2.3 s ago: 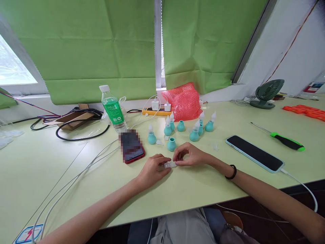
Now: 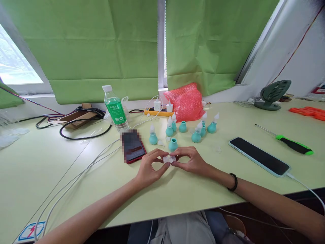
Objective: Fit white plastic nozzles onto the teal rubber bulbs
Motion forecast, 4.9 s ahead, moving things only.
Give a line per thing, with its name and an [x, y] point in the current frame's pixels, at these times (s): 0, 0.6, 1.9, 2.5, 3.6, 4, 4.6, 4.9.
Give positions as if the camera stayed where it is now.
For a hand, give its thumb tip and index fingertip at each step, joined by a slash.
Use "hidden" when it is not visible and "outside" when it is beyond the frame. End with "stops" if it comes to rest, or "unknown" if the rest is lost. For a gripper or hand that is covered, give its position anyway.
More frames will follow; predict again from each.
teal rubber bulb: [173, 145] [173, 145] [180, 153] [182, 158] [183, 163] [181, 163] [180, 165] [171, 164]
clear plastic nozzle base: [169, 159] [167, 163] [163, 153] [167, 158] [170, 165] [168, 163] [168, 164] [162, 152]
left hand: [171, 163]/[171, 156] [174, 169]/[172, 163] [168, 157]/[166, 150] [170, 161]/[169, 156] [171, 168]/[176, 162] [172, 168]/[172, 162] [173, 170]/[173, 163] [166, 155]/[167, 155]
right hand: [173, 164]/[169, 157] [172, 167]/[169, 162] [180, 158]/[176, 150] [178, 162]/[178, 158] [181, 174]/[180, 172] [175, 172]/[178, 171] [176, 167]/[175, 166] [172, 169]/[171, 149]

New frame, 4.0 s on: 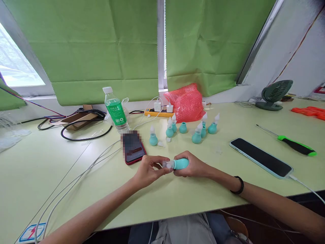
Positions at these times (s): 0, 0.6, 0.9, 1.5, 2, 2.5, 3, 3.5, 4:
teal rubber bulb: [181, 164] [180, 166] [171, 165] [157, 170] [158, 166] [160, 166] [161, 169] [162, 172] [178, 144]
clear plastic nozzle base: [168, 165] [168, 165] [162, 153] [165, 155] [167, 162] [169, 163] [170, 167] [170, 170] [179, 131]
white plastic nozzle tip: [169, 140] [169, 140] [169, 140] [169, 140] [173, 144] [175, 161] [176, 165] [175, 168] [179, 122]
left hand: [172, 169]/[172, 163] [173, 171]/[173, 165] [166, 157]/[167, 156] [168, 158]/[168, 163] [167, 169]/[166, 170] [172, 168]/[171, 173] [172, 172]/[172, 176] [173, 174]/[172, 178] [163, 158]/[164, 146]
right hand: [175, 174]/[178, 172] [176, 168]/[175, 167] [172, 170]/[171, 150] [174, 141]/[170, 137] [175, 148]/[173, 144] [179, 168]/[174, 162] [179, 171]/[174, 165] [181, 176]/[175, 169] [176, 126]/[181, 128]

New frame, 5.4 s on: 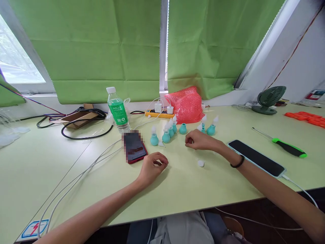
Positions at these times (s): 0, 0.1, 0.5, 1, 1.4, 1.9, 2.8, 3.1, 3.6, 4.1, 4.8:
clear plastic nozzle base: hidden hidden hidden [174, 160] [164, 155] [166, 159] [166, 158] [167, 157] [167, 156] [166, 160] [167, 161]
left hand: [167, 163]/[169, 166] [167, 164]/[170, 164] [168, 165]/[172, 164] [172, 165]/[172, 148] [167, 156]/[166, 153] [171, 163]/[170, 157] [170, 160]/[170, 156] [170, 158]/[171, 157] [171, 160]/[169, 153] [172, 163]/[169, 159] [172, 165]/[169, 160]
right hand: [188, 145]/[188, 147] [199, 145]/[198, 147] [223, 154]/[210, 148] [177, 167]/[169, 159] [172, 156]/[171, 149] [172, 159]/[171, 157] [172, 159]/[168, 156] [171, 163]/[167, 155] [170, 164]/[167, 154] [170, 164]/[168, 160] [171, 165]/[169, 160]

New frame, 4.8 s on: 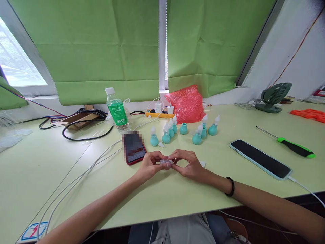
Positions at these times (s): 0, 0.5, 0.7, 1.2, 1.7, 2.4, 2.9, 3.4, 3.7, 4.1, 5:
teal rubber bulb: [183, 129] [183, 129] [183, 129] [182, 131] [177, 155] [179, 156] [180, 158] [179, 162] [180, 162] [181, 164] [152, 165]
clear plastic nozzle base: [166, 163] [164, 163] [165, 162] [164, 157] [164, 155] [166, 156] [167, 159] [168, 163] [169, 165] [171, 168] [158, 150]
left hand: [171, 166]/[168, 161] [171, 166]/[165, 162] [171, 167]/[164, 162] [169, 162]/[166, 154] [164, 153]/[163, 154] [167, 157]/[169, 154] [170, 163]/[170, 156] [171, 167]/[166, 173] [170, 169]/[170, 170] [171, 172]/[174, 167] [154, 151]/[158, 155]
right hand: [171, 166]/[169, 161] [176, 159]/[171, 142] [183, 125]/[183, 118] [187, 131]/[189, 129] [178, 159]/[177, 154] [179, 158]/[180, 156] [179, 161]/[181, 160] [179, 164]/[181, 163] [179, 168]/[181, 167] [179, 175]/[182, 170] [160, 148]/[163, 148]

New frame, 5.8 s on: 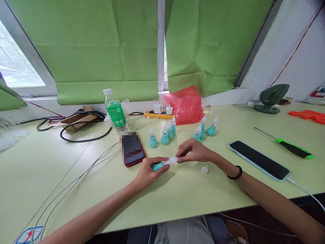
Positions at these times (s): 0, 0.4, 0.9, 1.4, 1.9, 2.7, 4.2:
teal rubber bulb: [157, 166] [158, 169] [157, 168] [155, 169] [156, 169] [156, 167] [176, 142]
clear plastic nozzle base: [166, 163] [167, 166] [165, 164] [164, 163] [165, 164] [166, 166] [177, 134]
white plastic nozzle tip: [173, 161] [172, 164] [172, 161] [171, 160] [171, 162] [172, 164] [178, 129]
left hand: [169, 166]/[170, 162] [169, 169]/[170, 164] [168, 166]/[168, 160] [168, 166]/[169, 159] [167, 167]/[169, 160] [167, 170]/[170, 163] [163, 163]/[166, 151]
right hand: [179, 164]/[176, 159] [178, 167]/[174, 164] [177, 163]/[174, 160] [178, 163]/[173, 158] [174, 165]/[170, 159] [174, 168]/[169, 163] [176, 125]/[180, 133]

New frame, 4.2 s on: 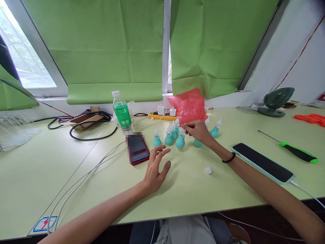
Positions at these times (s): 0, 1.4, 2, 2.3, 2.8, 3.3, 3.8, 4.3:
clear plastic nozzle base: hidden hidden [191, 124] [174, 160] [175, 167] stops
left hand: [168, 162]/[171, 151] [172, 174]/[179, 172] [173, 169]/[176, 162] [174, 165]/[175, 157] [172, 170]/[175, 166] stops
right hand: [181, 126]/[185, 134] [183, 135]/[181, 133] [194, 128]/[188, 127] [182, 163]/[177, 162] [204, 162]/[201, 158] [178, 167]/[175, 164] [177, 169]/[173, 167] [178, 167]/[173, 168]

